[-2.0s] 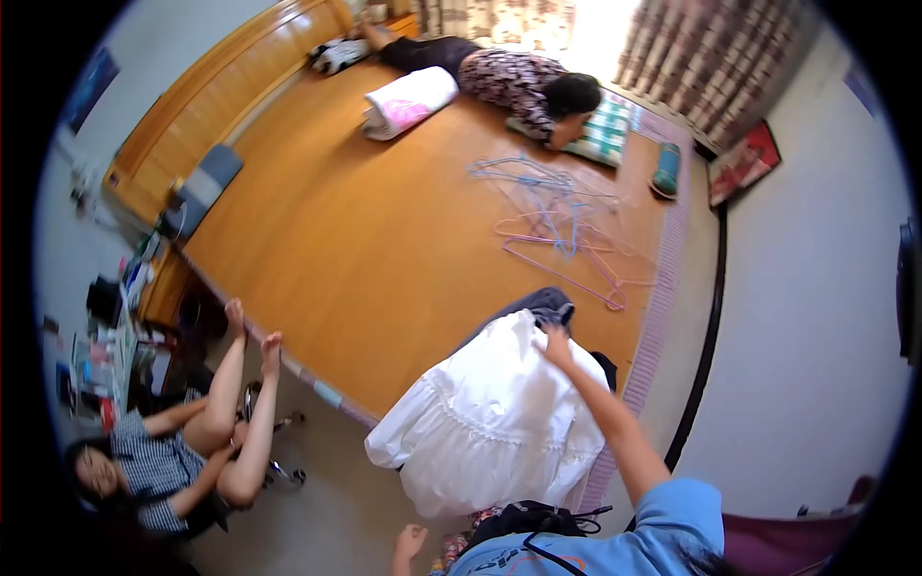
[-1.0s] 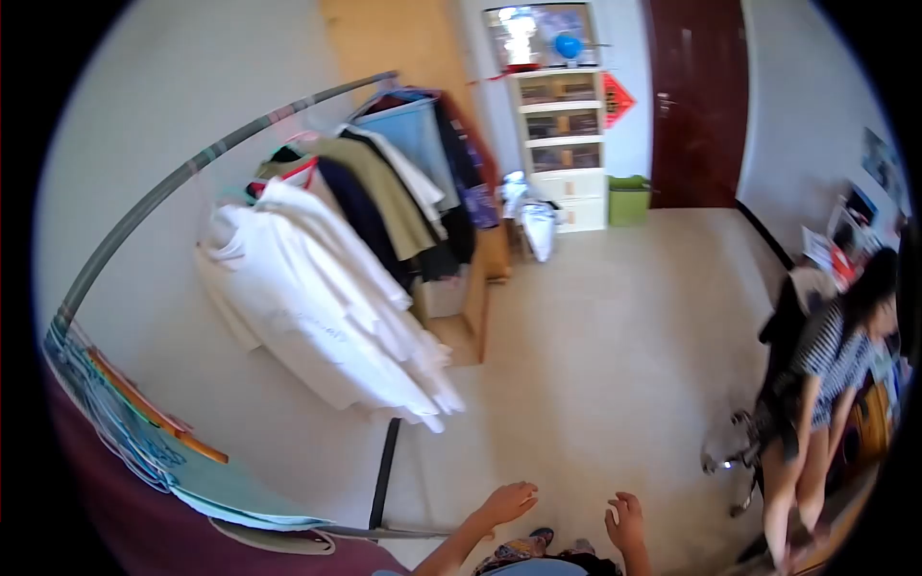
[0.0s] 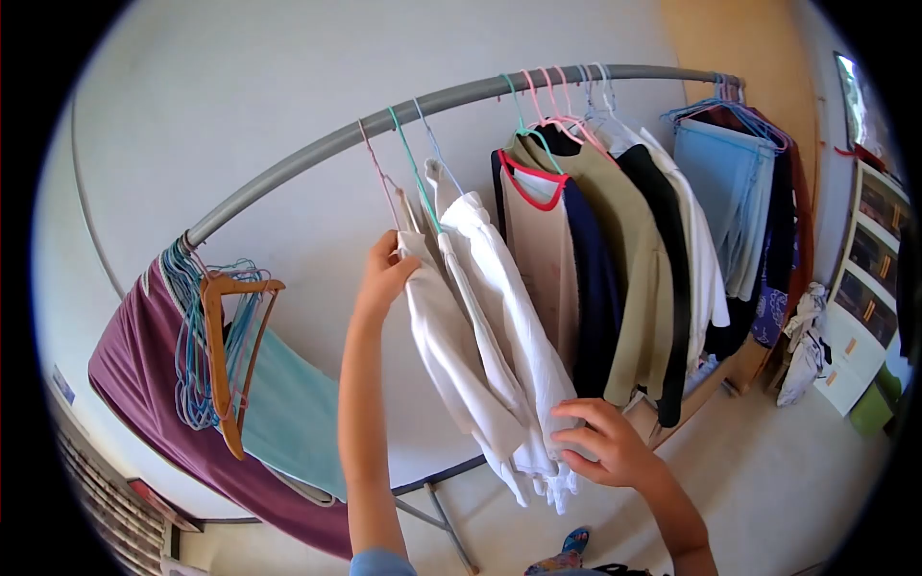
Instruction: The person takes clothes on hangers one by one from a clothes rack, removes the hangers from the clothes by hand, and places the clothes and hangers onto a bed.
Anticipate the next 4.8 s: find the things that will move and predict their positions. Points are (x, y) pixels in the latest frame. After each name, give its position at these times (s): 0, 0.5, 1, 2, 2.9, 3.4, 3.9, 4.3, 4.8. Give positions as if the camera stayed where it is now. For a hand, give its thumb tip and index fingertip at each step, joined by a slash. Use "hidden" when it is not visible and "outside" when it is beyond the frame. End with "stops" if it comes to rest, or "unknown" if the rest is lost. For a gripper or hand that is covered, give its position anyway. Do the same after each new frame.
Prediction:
white T-shirt: (449, 353) (369, 346) (500, 570) hidden hidden outside outside stops
pale pink wire hanger: (383, 180) (345, 165) (473, 489) hidden (225, 575) hidden outside hidden hidden
left hand: (415, 261)/(417, 245) (353, 270)/(351, 249) outside unknown
right hand: (565, 452)/(561, 440) (593, 401)/(584, 392) (622, 481)/(599, 467) unknown

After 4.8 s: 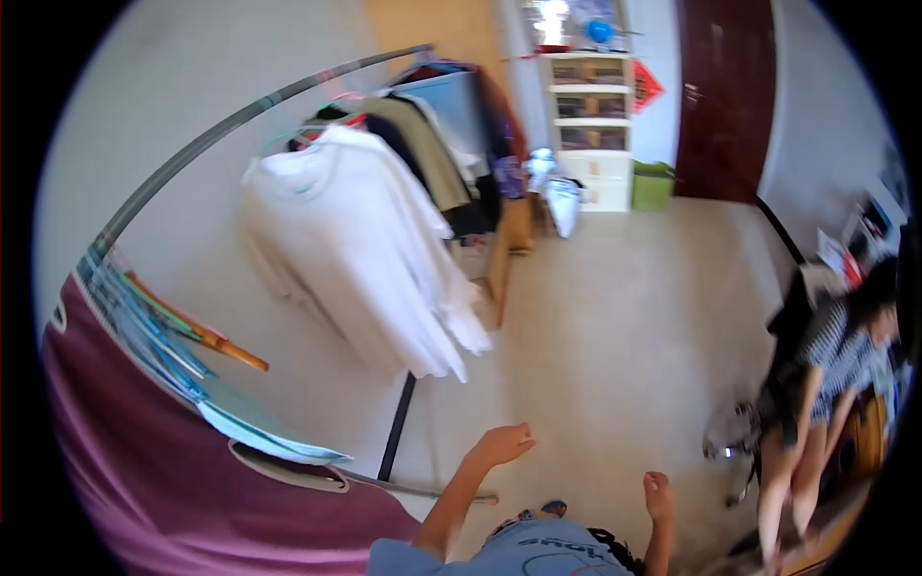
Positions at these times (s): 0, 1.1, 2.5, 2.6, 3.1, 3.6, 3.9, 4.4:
off-white shirt: (339, 259) (324, 263) (579, 356) (597, 379) (598, 492) outside outside outside
green wire hanger: (288, 166) (285, 148) (545, 227) (570, 263) (663, 450) hidden hidden hidden
left hand: (532, 442)/(524, 436) (329, 159)/(325, 165) (616, 249)/(617, 243) (640, 276)/(641, 271) (721, 409)/(722, 410) outside unknown
right hand: (646, 478)/(647, 476) (459, 216)/(448, 210) (546, 240)/(543, 236) (560, 263)/(559, 259) (621, 434)/(582, 502) unknown

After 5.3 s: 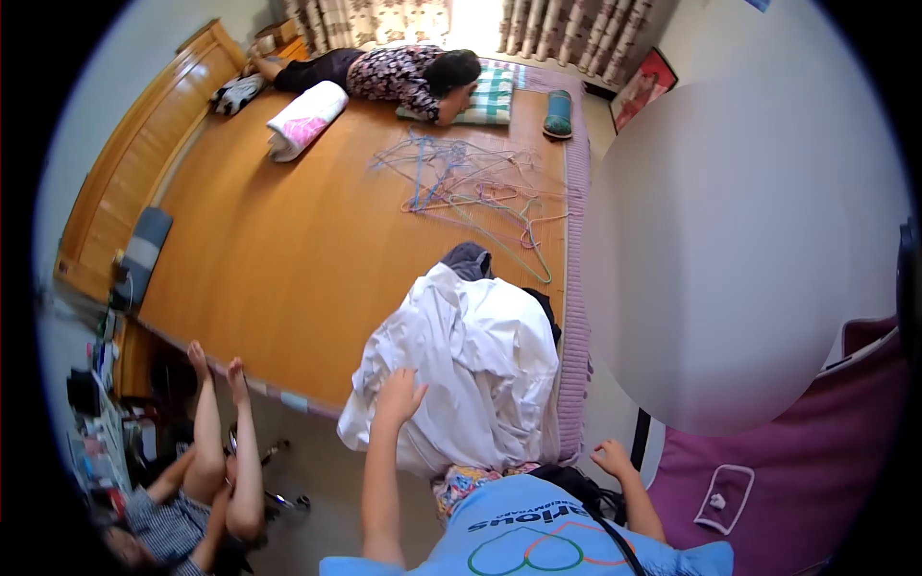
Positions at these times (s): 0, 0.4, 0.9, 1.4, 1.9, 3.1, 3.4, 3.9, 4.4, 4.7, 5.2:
off-white shirt: (439, 382) (443, 429) (443, 429) (443, 429) (443, 429) (443, 429) (443, 429) (443, 429) (443, 429) hidden hidden
white ruffled skirt: hidden hidden hidden hidden hidden outside outside outside (472, 561) (485, 450) (471, 382)
light blue wire hanger: hidden hidden hidden hidden hidden hidden hidden outside outside (594, 481) (544, 224)
left hand: (426, 387)/(415, 372) (496, 529)/(482, 525) outside unknown
right hand: (591, 458)/(597, 451) (542, 464)/(541, 451) outside unknown

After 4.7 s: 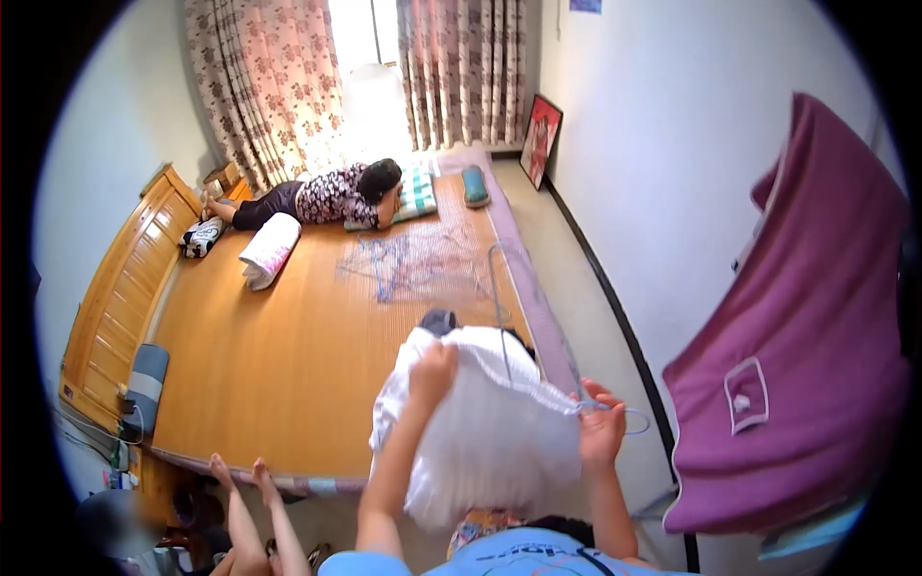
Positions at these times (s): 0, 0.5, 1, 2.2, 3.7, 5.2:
white ruffled skirt: (490, 432) (474, 416) (501, 372) stops
light blue wire hanger: (536, 346) (466, 248) hidden hidden hidden hidden
navy-sleeved shirt with red collar: hidden hidden hidden hidden outside (456, 420)
green wire hanger: hidden hidden hidden hidden outside (471, 295)
left hand: (453, 356)/(447, 352) (446, 475)/(433, 472) (536, 539)/(541, 544) unknown
right hand: (624, 406)/(601, 399) (492, 216)/(482, 216) (455, 406)/(450, 396) unknown

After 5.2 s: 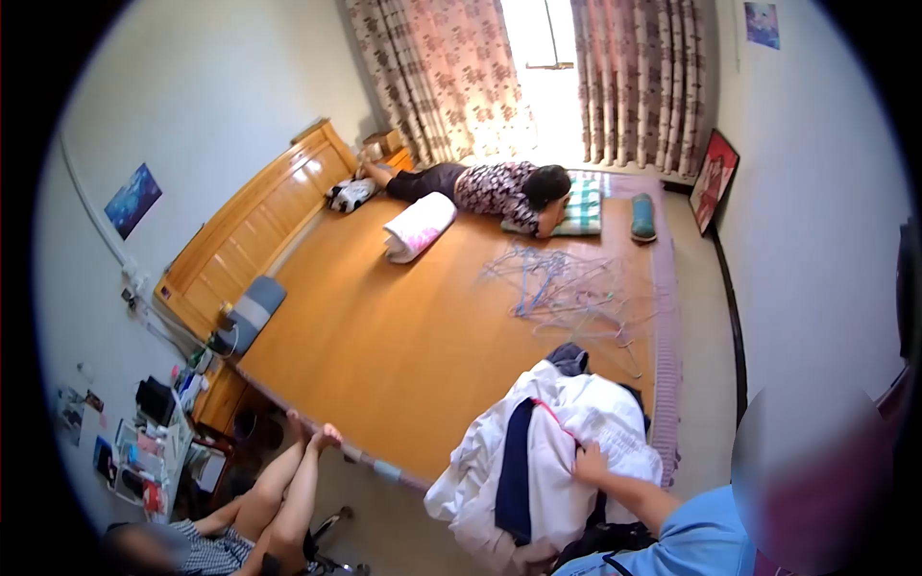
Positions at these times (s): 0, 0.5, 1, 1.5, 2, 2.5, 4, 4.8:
navy-sleeved shirt with red collar: (545, 468) (557, 462) (564, 450) (545, 423) stops
left hand: (491, 564)/(482, 557) outside outside outside outside unknown
right hand: (571, 468)/(580, 450) (538, 525)/(549, 512) (517, 554)/(519, 542) outside outside unknown

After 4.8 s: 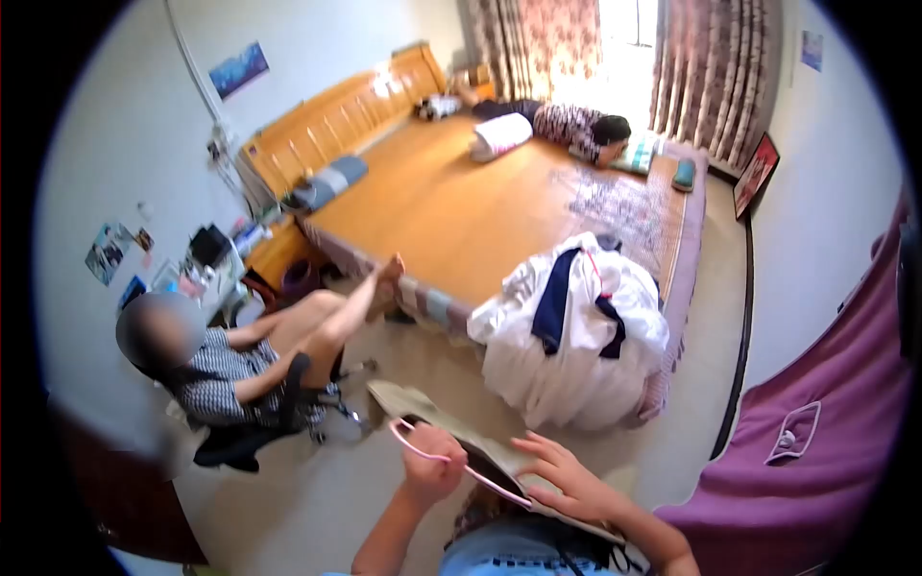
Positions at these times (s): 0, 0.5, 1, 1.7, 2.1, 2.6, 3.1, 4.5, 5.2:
olive T-shirt: (468, 446) (416, 359) (448, 301) (525, 297) (568, 292) (559, 295) stops
pink wire hanger: (454, 464) (454, 325) (460, 262) (514, 248) (453, 242) (487, 240) (502, 299) hidden (680, 236)
left hand: (466, 447)/(454, 459) (456, 253)/(443, 265) (446, 191)/(441, 207) (480, 209)/(485, 226) (452, 208)/(459, 211) (459, 199)/(460, 204) (510, 216)/(506, 236) outside (481, 289)/(478, 291)
right hand: (528, 488)/(522, 479) (514, 288)/(502, 300) (549, 200)/(557, 202) (592, 189)/(588, 194) (640, 198)/(633, 207) (595, 168)/(612, 152) (590, 265)/(582, 217) (708, 8)/outside (671, 429)/(674, 437)

